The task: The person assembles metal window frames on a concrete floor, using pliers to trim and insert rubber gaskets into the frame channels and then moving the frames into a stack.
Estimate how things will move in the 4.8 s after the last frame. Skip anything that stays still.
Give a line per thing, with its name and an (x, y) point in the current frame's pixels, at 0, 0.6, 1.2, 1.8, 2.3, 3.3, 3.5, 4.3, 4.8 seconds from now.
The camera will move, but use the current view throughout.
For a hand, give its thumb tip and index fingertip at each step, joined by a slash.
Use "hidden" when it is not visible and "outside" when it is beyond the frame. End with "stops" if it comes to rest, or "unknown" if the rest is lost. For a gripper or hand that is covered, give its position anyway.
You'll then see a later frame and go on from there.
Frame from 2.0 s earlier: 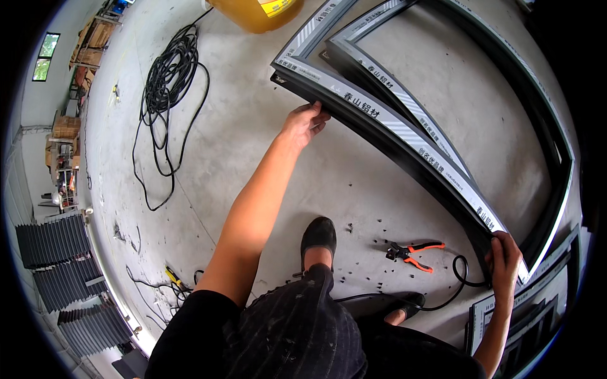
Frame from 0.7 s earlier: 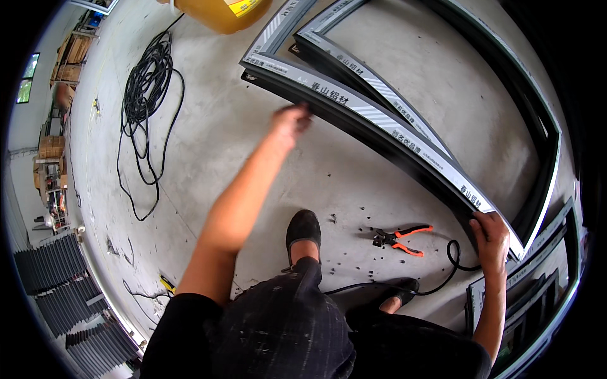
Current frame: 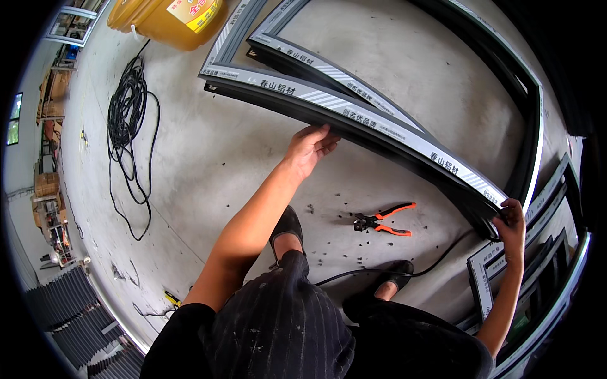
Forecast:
grey metal window frame with printed tape: (365, 118) (379, 127) (387, 130) (410, 138) (406, 137) (412, 141) (408, 139) (380, 146) (349, 129)
black rubber gasket strip: (460, 242) (465, 258) (460, 260) (460, 271) (459, 273) (461, 268) (498, 195) (481, 203) (456, 225)
left hand: (327, 125)/(331, 127) (351, 137)/(350, 138) (299, 124)/(294, 142) (398, 155)/(396, 163) (393, 152)/(389, 157) (405, 161)/(402, 165) (358, 138)/(357, 143) (339, 142)/(348, 149) (309, 128)/(314, 128)
right hand: (498, 220)/(503, 209) (496, 220)/(497, 216) (493, 218)/(496, 214) (490, 219)/(494, 215) (488, 219)/(492, 215) (501, 223)/(505, 215) (511, 203)/(514, 197) (489, 210)/(494, 214) (468, 234)/(470, 236)

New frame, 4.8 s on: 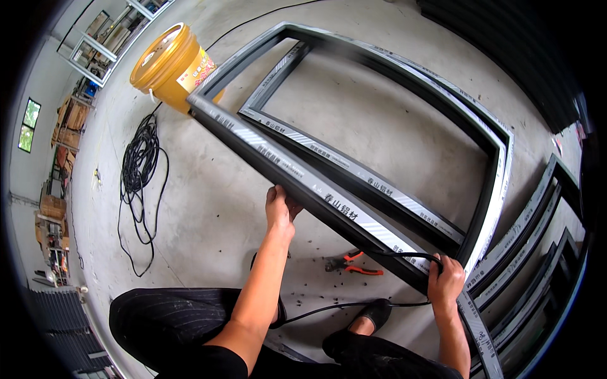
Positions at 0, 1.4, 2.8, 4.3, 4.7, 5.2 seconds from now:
grey metal window frame with printed tape: (308, 182) (263, 179) (313, 104) (326, 123) (325, 128) (322, 126)
black rubber gasket strip: (422, 255) (352, 295) (342, 203) (324, 290) (333, 295) (330, 295)
left hand: (280, 184)/(286, 184) (231, 159)/(245, 158) (261, 203)/(257, 213) (319, 152)/(320, 160) (321, 175)/(324, 181) (325, 202)/(328, 208)
right hand: (435, 262)/(439, 264) (368, 313)/(391, 315) (344, 218)/(353, 219) (330, 310)/(323, 314) (338, 309)/(331, 314) (334, 306)/(327, 311)

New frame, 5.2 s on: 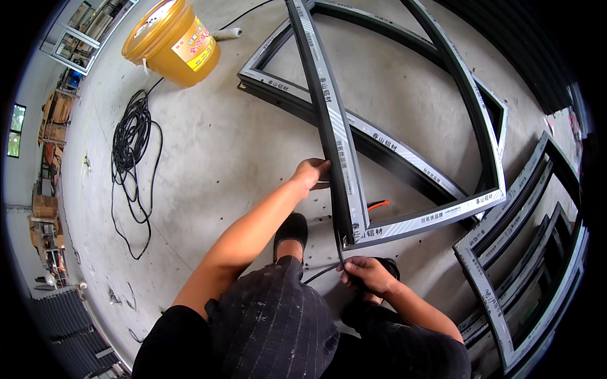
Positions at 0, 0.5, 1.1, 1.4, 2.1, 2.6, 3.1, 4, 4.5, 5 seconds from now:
grey metal window frame with printed tape: (324, 87) (324, 89) (325, 89) (328, 89) (328, 91) (323, 86) (312, 78) stops
orange-handled pliers: (375, 206) (375, 206) (375, 206) (375, 206) (375, 206) (375, 206) (375, 206) (375, 206) (344, 222) (316, 225)
black rubber gasket strip: (340, 254) (340, 253) (343, 254) (344, 254) (344, 251) (336, 245) (320, 235) (307, 254) (304, 256) (293, 256)
left hand: (329, 161)/(332, 167) (333, 178)/(333, 183) (339, 214)/(338, 216) (335, 193)/(333, 195) (342, 220)/(342, 224) (324, 202)/(326, 208) (305, 168)/(309, 173) (306, 218)/(309, 223) (307, 217)/(308, 221) (302, 220)/(303, 224)
right hand: (346, 265)/(338, 271) (346, 263)/(339, 268) (348, 261)/(343, 266) (349, 262)/(344, 266) (349, 261)/(345, 264) (342, 259)/(341, 255) (332, 259)/(330, 258) (326, 273)/(322, 266) (364, 223)/(357, 209) (332, 243)/(332, 236)

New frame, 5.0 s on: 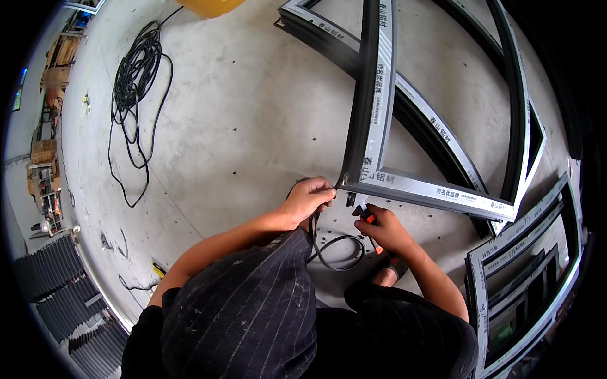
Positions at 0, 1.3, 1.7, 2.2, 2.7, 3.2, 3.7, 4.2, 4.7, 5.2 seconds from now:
grey metal window frame with printed tape: (382, 33) (382, 33) (382, 33) (382, 33) (382, 33) (382, 33) (382, 33) (382, 33) (387, 41) (331, 36)
orange-handled pliers: (366, 217) (383, 230) (377, 232) stops
black rubber gasket strip: (315, 232) (316, 236) (341, 214) (337, 206) (339, 206) (353, 194) (360, 192) (361, 192) (364, 193) (348, 188)
left hand: (333, 193)/(332, 197) (334, 194)/(331, 199) (342, 193)/(338, 195) (344, 167)/(342, 170) (344, 182)/(341, 180) (337, 193)/(339, 189) (347, 184)/(345, 189) (350, 186)/(347, 188) (359, 189)/(357, 185) (287, 138)/(283, 140)
right hand: (360, 224)/(360, 216) (379, 239)/(387, 234) (340, 231)/(346, 221) (340, 224)/(339, 224) (343, 222)/(338, 223) (371, 210)/(373, 200) (378, 204)/(377, 197) (374, 199)/(378, 197) (373, 200)/(379, 197) (390, 227)/(391, 222)

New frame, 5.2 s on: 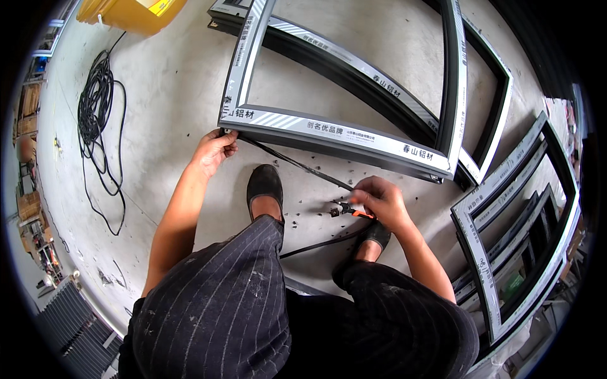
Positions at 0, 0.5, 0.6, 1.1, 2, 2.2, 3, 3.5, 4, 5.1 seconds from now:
orange-handled pliers: (353, 208) (353, 208) (353, 208) (353, 208) (353, 208) (353, 208) (355, 204) (395, 212) (352, 215) (409, 219)
black rubber gasket strip: (303, 167) (295, 162) (312, 155) (331, 167) (339, 164) (351, 200) (354, 208) (352, 198) (365, 209) (279, 165)
left hand: (234, 132)/(233, 135) (232, 132)/(230, 134) (231, 132)/(229, 134) (231, 131)/(229, 133) (223, 131)/(213, 133) (336, 190)/(333, 173) (338, 208)/(334, 203) (331, 201)/(327, 198) (332, 204)/(330, 201) (356, 182)/(356, 177)
right hand: (355, 196)/(356, 192) (372, 212)/(372, 213) (399, 180)/(399, 171) (386, 186)/(386, 182) (384, 186)/(387, 183) (373, 217)/(376, 212) (371, 202)/(366, 189) (387, 223)/(391, 211) (346, 232)/(343, 218) (341, 189)/(340, 175)

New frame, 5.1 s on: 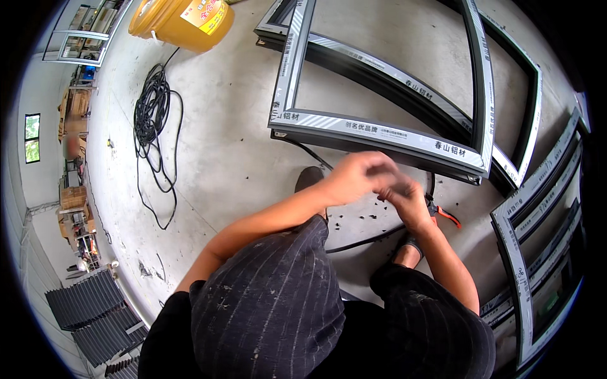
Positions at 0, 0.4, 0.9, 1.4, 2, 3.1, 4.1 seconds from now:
black rubber gasket strip: (322, 162) (354, 155) (354, 153) (363, 157) (367, 157) (378, 160) (395, 162)
left hand: (392, 177)/(392, 174) (297, 143)/(299, 144) (297, 136)/(298, 137) (294, 137)/(297, 137) (310, 141)/(312, 142) (346, 147)/(346, 147) (378, 157)/(376, 157)
right hand: (379, 186)/(380, 175) (410, 161)/(398, 165) (415, 162)/(412, 165) (413, 165)/(413, 174) (417, 159)/(412, 174) (414, 162)/(409, 173) (415, 163)/(409, 170)

